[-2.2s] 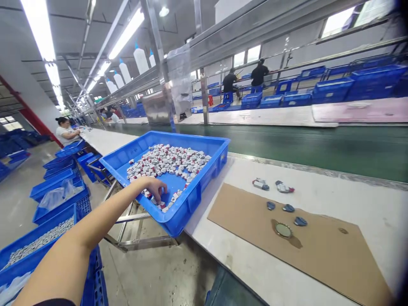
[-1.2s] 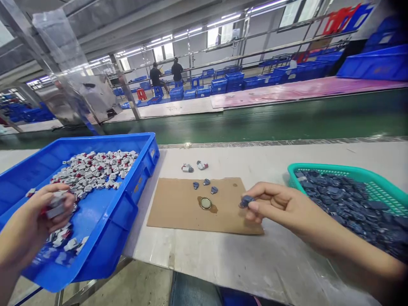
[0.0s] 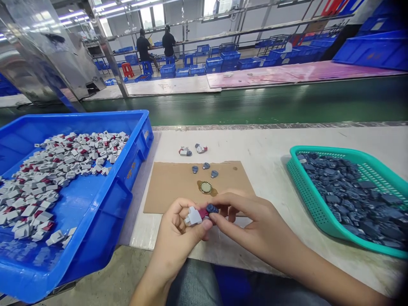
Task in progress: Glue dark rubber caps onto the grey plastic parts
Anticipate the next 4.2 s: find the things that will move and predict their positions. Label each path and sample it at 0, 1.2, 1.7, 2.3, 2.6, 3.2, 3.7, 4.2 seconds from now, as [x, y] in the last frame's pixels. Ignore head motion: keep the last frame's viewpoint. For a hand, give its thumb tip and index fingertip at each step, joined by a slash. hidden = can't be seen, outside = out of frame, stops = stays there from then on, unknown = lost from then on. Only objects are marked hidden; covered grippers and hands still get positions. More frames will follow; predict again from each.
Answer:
grey and red plastic part: [194, 216] [156, 214] [172, 211] [173, 212] [173, 213] [175, 215] [177, 212] [170, 207]
dark rubber cap: [212, 209] [206, 185] [203, 184] [188, 204] [186, 210] [186, 216] [188, 213] [179, 208]
left hand: [212, 220]/[199, 214] [163, 214]/[164, 218] [179, 212]/[177, 206] [181, 218]/[179, 209] [181, 220]/[179, 210] [183, 220]/[182, 214] [186, 219]/[181, 215] [173, 209]/[182, 208]
right hand: [215, 213]/[206, 205] [209, 185]/[205, 186] [209, 184]/[205, 187] [192, 209]/[190, 203] [188, 214]/[187, 208] [190, 220]/[186, 215] [189, 217]/[186, 211] [189, 212]/[183, 193]

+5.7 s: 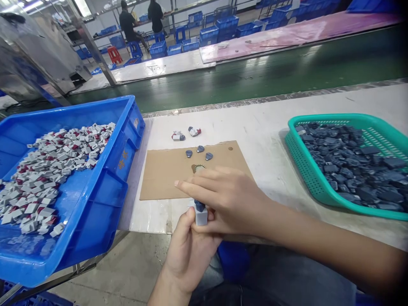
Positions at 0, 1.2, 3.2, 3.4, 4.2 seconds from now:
grey and red plastic part: [201, 217] [187, 206] hidden hidden hidden
dark rubber cap: [200, 205] [186, 198] hidden hidden hidden
left hand: [194, 202]/[206, 211] [182, 199]/[189, 195] [75, 150]/[77, 149] [82, 160]/[83, 162] [178, 219]/[184, 180]
right hand: [193, 207]/[182, 190] [179, 205]/[185, 190] unknown

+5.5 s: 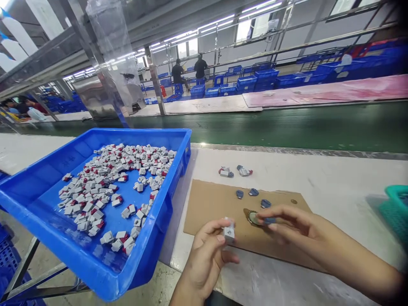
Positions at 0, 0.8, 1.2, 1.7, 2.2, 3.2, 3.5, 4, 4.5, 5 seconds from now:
grey and red plastic part: [229, 230] [224, 231] [221, 225] [226, 233] [222, 230] [227, 238] [234, 244] [235, 245] [302, 297] [301, 237]
dark rubber cap: [270, 220] [258, 220] [251, 219] [261, 215] [262, 219] [247, 244] [251, 250] [253, 251] outside [303, 247]
left hand: [224, 232]/[227, 223] [232, 234]/[219, 217] [228, 228]/[217, 211] [236, 239]/[223, 222] [229, 234]/[220, 220] [237, 246]/[224, 228] [244, 255]/[229, 233] [246, 252]/[232, 233] outside/[297, 282] [261, 251]/[261, 240]
right hand: [263, 221]/[256, 217] [263, 221]/[259, 221] [262, 218]/[262, 223] [269, 216]/[259, 214] [268, 223]/[266, 219] [253, 251]/[254, 248] [256, 258]/[266, 259] [254, 254]/[249, 241] [284, 260]/[270, 283] [302, 227]/[288, 225]

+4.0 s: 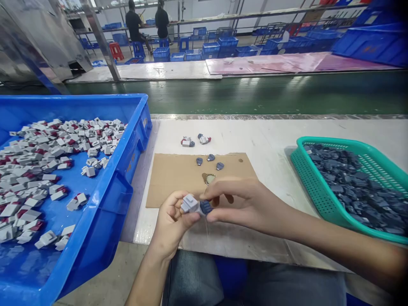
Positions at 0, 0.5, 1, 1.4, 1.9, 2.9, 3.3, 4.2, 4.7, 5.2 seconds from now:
grey and red plastic part: [191, 205] [240, 232] [245, 184] [244, 184] [244, 184] [253, 202] [261, 206] [281, 222] [296, 207] [318, 222]
dark rubber cap: [206, 207] [264, 240] [245, 191] [245, 191] [245, 191] [244, 201] [258, 211] [246, 220] [172, 165] [183, 174]
left hand: [200, 209]/[190, 194] [254, 245]/[238, 222] [214, 204]/[215, 194] [210, 209]/[216, 199] [205, 209]/[214, 202] [235, 207]/[246, 191] [244, 212]/[263, 205] [244, 220]/[246, 231] [174, 167]/[170, 170] [188, 189]/[174, 162]
right hand: [206, 209]/[203, 198] [229, 207]/[218, 228] [246, 176]/[237, 177] [235, 181]/[235, 183] [239, 171]/[243, 185] [233, 175]/[241, 196] [244, 180]/[256, 201] [283, 228]/[284, 233] [297, 196]/[274, 203] [336, 226]/[289, 196]

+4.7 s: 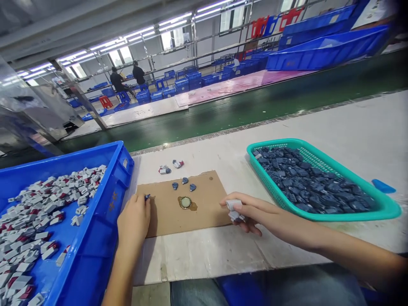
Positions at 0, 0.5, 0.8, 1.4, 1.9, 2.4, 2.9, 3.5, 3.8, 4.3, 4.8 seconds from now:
grey and red plastic part: [235, 211] [252, 220] [227, 228] [187, 211] [188, 221] stops
dark rubber cap: [147, 196] [158, 202] stops
dark rubber cap: hidden hidden hidden hidden hidden hidden hidden hidden [276, 181] [265, 193] [260, 197]
left hand: [148, 199]/[148, 201] [157, 217]/[143, 195] [213, 242]/[214, 225] [187, 215]/[192, 206] [186, 216]/[193, 212] [183, 213]/[191, 211] [185, 213]/[193, 210] stops
right hand: [229, 202]/[224, 211] [255, 220]/[235, 202] [233, 226]/[218, 207] [300, 177]/[291, 169] [297, 164]/[291, 167] [283, 184]/[278, 177] [280, 182]/[272, 180] [289, 171]/[275, 164] [277, 182]/[274, 179] [272, 194]/[257, 186] [268, 200]/[254, 190]

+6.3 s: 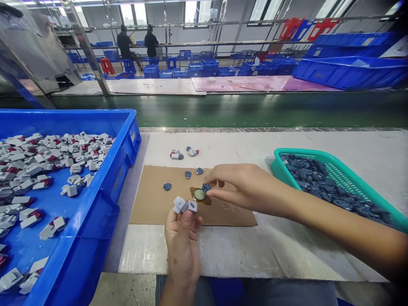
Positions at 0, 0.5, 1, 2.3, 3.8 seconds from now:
grey and red plastic part: [185, 206] [190, 207] [195, 209] [194, 210] [185, 226]
dark rubber cap: [207, 187] [205, 205] [208, 211] [197, 202] [188, 220]
left hand: [188, 207]/[182, 198] [196, 209]/[193, 204] [203, 212]/[196, 202] [186, 202]/[198, 203] [182, 207]/[191, 225]
right hand: [210, 191]/[207, 188] [212, 209]/[209, 205] [214, 214]/[211, 211] [227, 203]/[214, 197] [132, 172]/[142, 194]

